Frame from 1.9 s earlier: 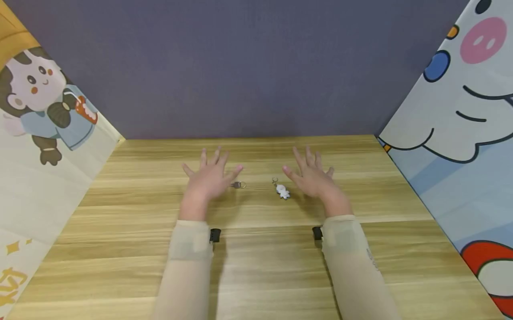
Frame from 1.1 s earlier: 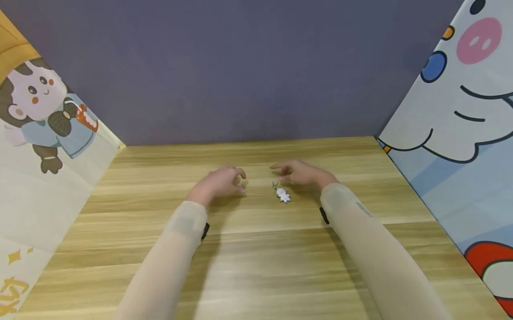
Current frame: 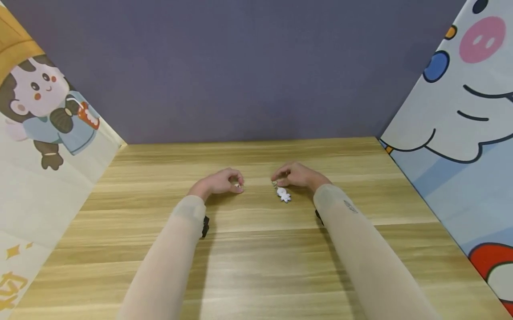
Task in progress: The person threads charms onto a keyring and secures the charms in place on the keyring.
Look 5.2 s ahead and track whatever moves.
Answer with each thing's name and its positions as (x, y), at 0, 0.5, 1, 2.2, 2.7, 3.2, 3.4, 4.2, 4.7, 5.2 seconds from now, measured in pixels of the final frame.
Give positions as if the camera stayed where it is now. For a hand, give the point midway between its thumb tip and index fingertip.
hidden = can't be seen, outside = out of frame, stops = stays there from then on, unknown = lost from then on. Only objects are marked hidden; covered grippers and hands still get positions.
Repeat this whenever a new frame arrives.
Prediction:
small metal key with ring: (237, 185) (238, 185) (235, 185) (232, 186) (232, 185) (232, 176) (234, 179) (235, 176) (242, 173) (248, 177)
white cartoon charm with clasp: (283, 193) (283, 194) (283, 194) (282, 194) (282, 194) (282, 187) (290, 179) (285, 178) (278, 176) (268, 184)
left hand: (244, 189) (244, 188) (241, 185) (238, 184) (236, 184) (234, 174) (235, 174) (233, 171) (241, 169) (248, 174)
right hand: (276, 182) (276, 182) (275, 187) (280, 182) (283, 181) (284, 167) (283, 166) (282, 166) (272, 168) (261, 174)

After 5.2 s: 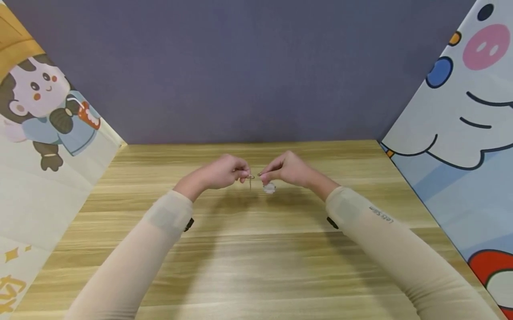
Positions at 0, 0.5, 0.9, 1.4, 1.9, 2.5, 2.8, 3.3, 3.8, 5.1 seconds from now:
small metal key with ring: (250, 181) (253, 183) (253, 184) (256, 184) (258, 184) (256, 180) (255, 178) (253, 173) (257, 170) (259, 170)
white cartoon charm with clasp: (269, 188) (267, 188) (267, 189) (269, 189) (269, 189) (268, 184) (267, 181) (267, 179) (270, 177) (270, 176)
left hand: (250, 177) (253, 178) (253, 179) (255, 179) (259, 178) (259, 174) (260, 168) (258, 166) (256, 166) (260, 163)
right hand: (262, 178) (259, 179) (259, 181) (261, 179) (262, 180) (259, 174) (259, 168) (261, 166) (262, 163) (265, 160)

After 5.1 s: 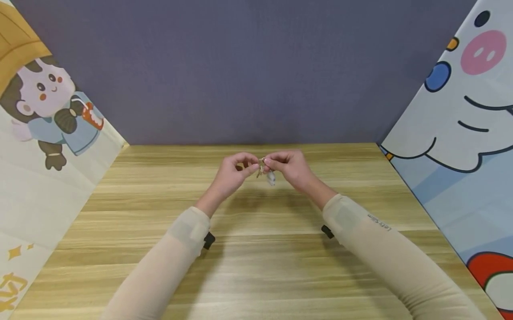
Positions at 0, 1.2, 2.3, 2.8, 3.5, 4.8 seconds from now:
left hand: (261, 164) (261, 173) (260, 171) (261, 175) (258, 171) (260, 167)
right hand: (266, 161) (264, 167) (264, 168) (262, 173) (260, 167) (264, 165)

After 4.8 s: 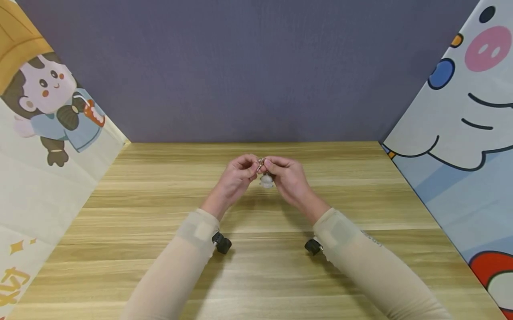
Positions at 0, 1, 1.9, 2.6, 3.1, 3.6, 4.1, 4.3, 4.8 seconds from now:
small metal key with ring: (258, 169) (260, 170) (260, 165) (257, 170) (257, 168) (256, 168) (254, 169) (254, 172) (244, 181)
white cartoon charm with clasp: (267, 180) (272, 178) (270, 175) (269, 179) (267, 178) (267, 181) (278, 184) (287, 191) (284, 184)
left hand: (261, 164) (262, 166) (262, 160) (262, 161) (262, 161) (257, 163) (257, 163) (257, 167) (255, 184)
right hand: (265, 162) (265, 164) (265, 158) (264, 159) (264, 159) (263, 163) (266, 166) (266, 176) (278, 191)

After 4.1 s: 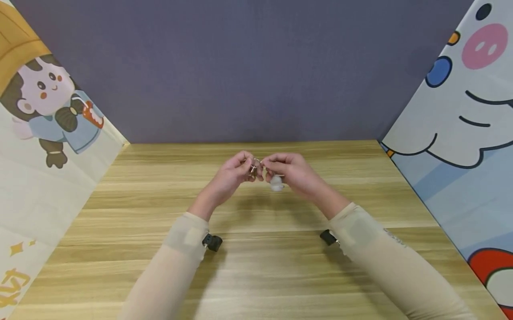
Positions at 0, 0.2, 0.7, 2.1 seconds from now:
small metal key with ring: (252, 169) (252, 172) (242, 181) (244, 191)
white cartoon charm with clasp: (277, 183) (286, 191) (283, 183) (280, 193)
left hand: (255, 162) (255, 167) (253, 184) (248, 195)
right hand: (264, 165) (264, 175) (276, 191) (276, 198)

